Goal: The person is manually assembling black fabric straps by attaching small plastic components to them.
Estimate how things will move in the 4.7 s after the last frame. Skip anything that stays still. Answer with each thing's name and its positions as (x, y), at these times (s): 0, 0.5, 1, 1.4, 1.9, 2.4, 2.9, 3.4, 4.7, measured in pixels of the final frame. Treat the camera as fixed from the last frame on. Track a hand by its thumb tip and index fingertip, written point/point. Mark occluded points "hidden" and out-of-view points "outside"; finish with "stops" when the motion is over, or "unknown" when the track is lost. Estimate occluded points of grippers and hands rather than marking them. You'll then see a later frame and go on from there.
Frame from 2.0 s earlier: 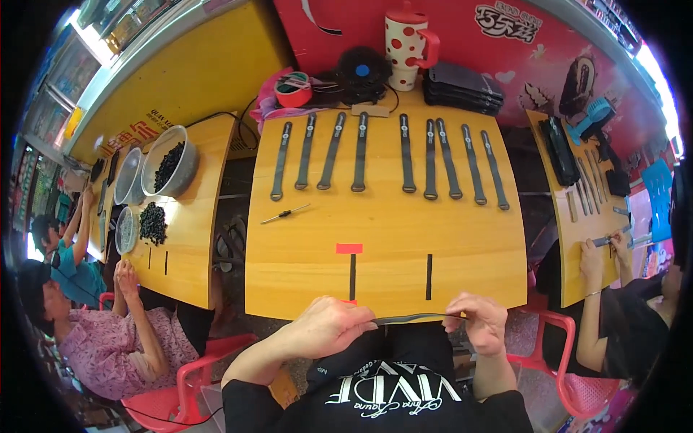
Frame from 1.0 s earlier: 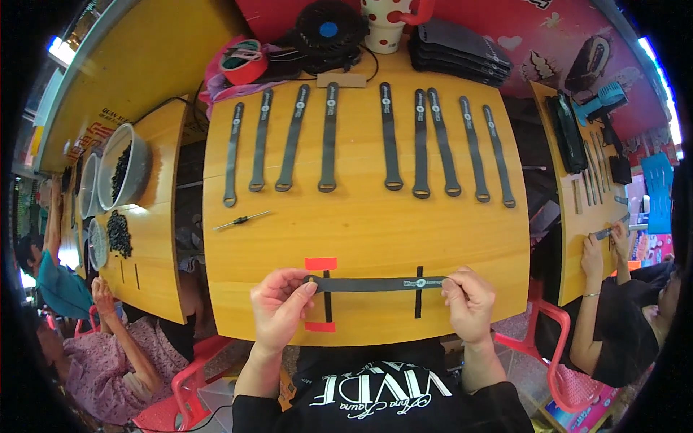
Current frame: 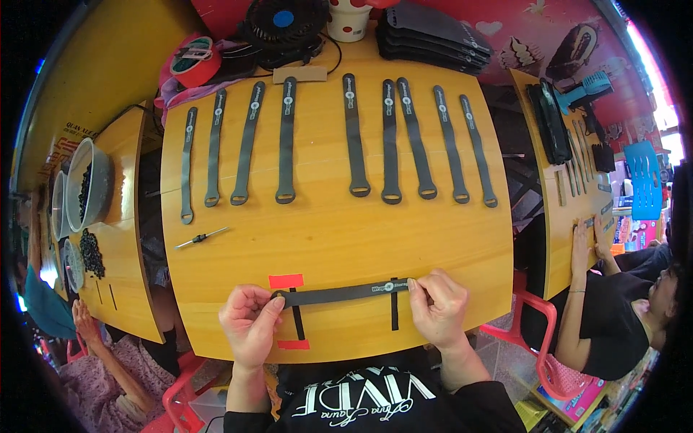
black fabric strap with white logo: (186, 166) (186, 166) (186, 166) (186, 166) (186, 166) (186, 166) (186, 166) (186, 166) (196, 147)
left hand: (278, 298)/(269, 298) (278, 297)/(268, 298) (276, 298)/(266, 298) (287, 297)/(278, 298) (284, 293)/(279, 295) (286, 291)/(279, 294) (288, 290)/(280, 294) (282, 289)/(276, 294) (199, 186)/(186, 184)
right hand: (413, 282)/(420, 291) (412, 281)/(419, 290) (410, 281)/(416, 289) (418, 279)/(424, 289) (417, 278)/(423, 288) (417, 279)/(423, 289) (417, 278)/(423, 287) (415, 274)/(424, 272) (418, 297)/(432, 269)

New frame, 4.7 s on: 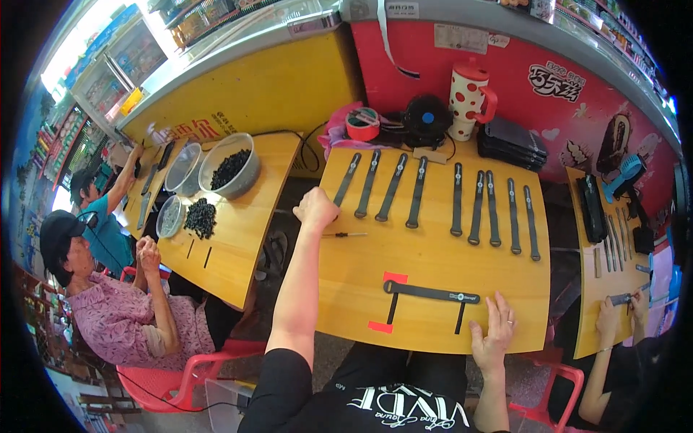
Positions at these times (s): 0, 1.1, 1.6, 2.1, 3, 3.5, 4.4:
black fabric strap with white logo: (345, 182) (441, 332) (434, 300) stops
left hand: (336, 210)/(324, 205) (395, 323)/(397, 315) (381, 297)/(378, 291) (376, 297)/(372, 292) unknown
right hand: (474, 327)/(489, 302) (476, 342)/(478, 339) (477, 315)/(479, 309) stops

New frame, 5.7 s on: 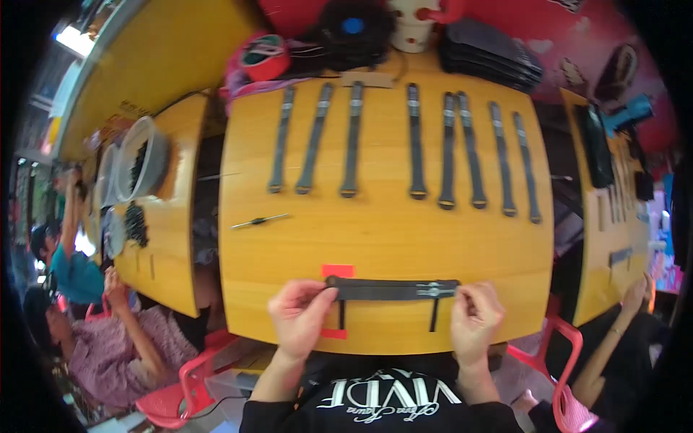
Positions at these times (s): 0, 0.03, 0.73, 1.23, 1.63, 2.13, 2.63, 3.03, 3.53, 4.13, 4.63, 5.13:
left hand: (326, 292)/(321, 289) (331, 291)/(326, 289) (324, 288)/(321, 289) (328, 287)/(322, 288) (321, 285)/(317, 289) (328, 303)/(322, 286) (354, 335)/(331, 279) (356, 342)/(330, 280) (350, 342)/(325, 279) (334, 316)/(312, 279) (287, 232)/(275, 230) (279, 176)/(263, 178)
right hand: (462, 293)/(460, 291) (463, 293)/(461, 292) (461, 293)/(460, 292) (463, 293)/(462, 293) (457, 289)/(458, 290) (457, 283)/(462, 275) (350, 328)/(359, 290) (403, 321)/(424, 283) (436, 312)/(453, 280) (442, 309)/(457, 281) (446, 307)/(462, 279) (446, 306)/(463, 279)

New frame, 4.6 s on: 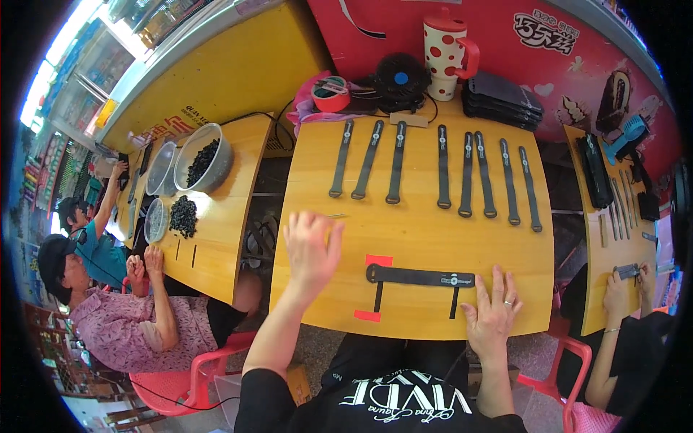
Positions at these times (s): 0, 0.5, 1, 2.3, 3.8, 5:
black fabric strap with white logo: (342, 159) (331, 160) (414, 257) (426, 300) (419, 285) (418, 286)
left hand: (342, 228)/(331, 227) (334, 190)/(320, 191) (373, 338)/(343, 335) (374, 296)/(373, 292) (361, 283)/(357, 278) (364, 283)/(360, 277)
right hand: (464, 306)/(478, 282) (464, 305)/(479, 281) (446, 355)/(457, 317) (470, 312)/(472, 301) (472, 294)/(478, 291) (473, 295)/(471, 292)

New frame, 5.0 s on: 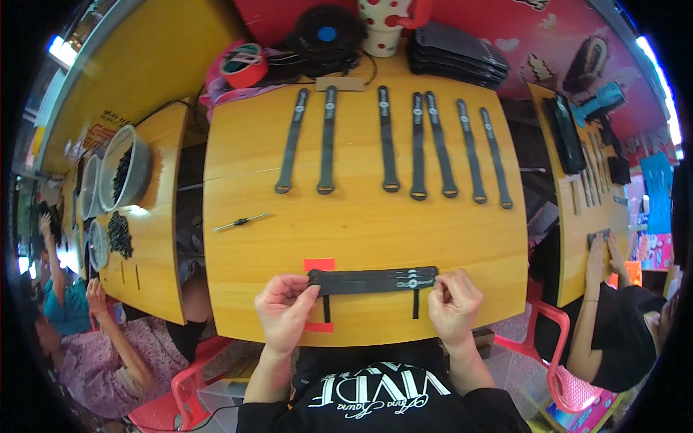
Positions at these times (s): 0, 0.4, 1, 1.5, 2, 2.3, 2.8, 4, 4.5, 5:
black fabric strap with white logo: (290, 141) (290, 141) (290, 141) (290, 141) (290, 141) (290, 141) (290, 141) (290, 141) (296, 129) (339, 195)
left hand: (312, 286)/(306, 280) (317, 285)/(309, 281) (319, 284)/(309, 280) (319, 285)/(305, 278) (311, 283)/(301, 274) (364, 338)/(343, 299) unknown
right hand: (439, 285)/(437, 283) (444, 285)/(442, 282) (447, 282)/(444, 282) (447, 282)/(444, 282) (445, 280)/(444, 278) (426, 301)/(426, 290) (400, 313)/(428, 273) (424, 295)/(437, 269) (430, 294)/(446, 269) (423, 323)/(450, 282)

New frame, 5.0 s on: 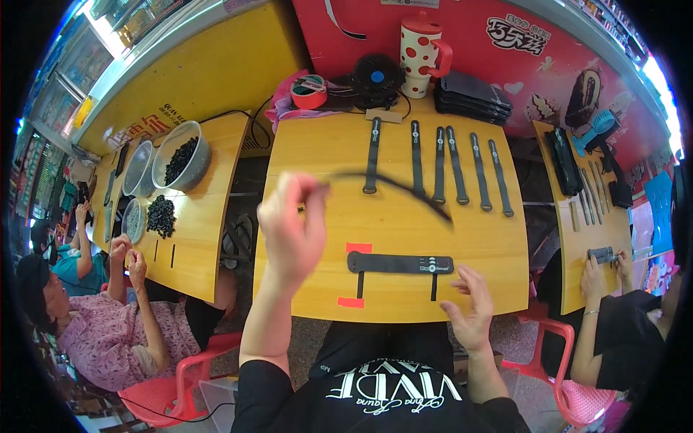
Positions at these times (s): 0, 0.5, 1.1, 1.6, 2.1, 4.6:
black fabric strap with white logo: (384, 180) (396, 307) (404, 291) (409, 320) (400, 273) (400, 273)
left hand: (323, 187)/(317, 190) (374, 318)/(367, 316) (374, 313)/(370, 312) (377, 328)/(373, 324) (353, 280)/(354, 279) (344, 279)/(346, 278)
right hand: (437, 307)/(460, 269) (420, 355)/(425, 307) (450, 305)/(470, 270) (441, 324)/(441, 308) (453, 283)/(452, 283) (452, 284)/(455, 283)

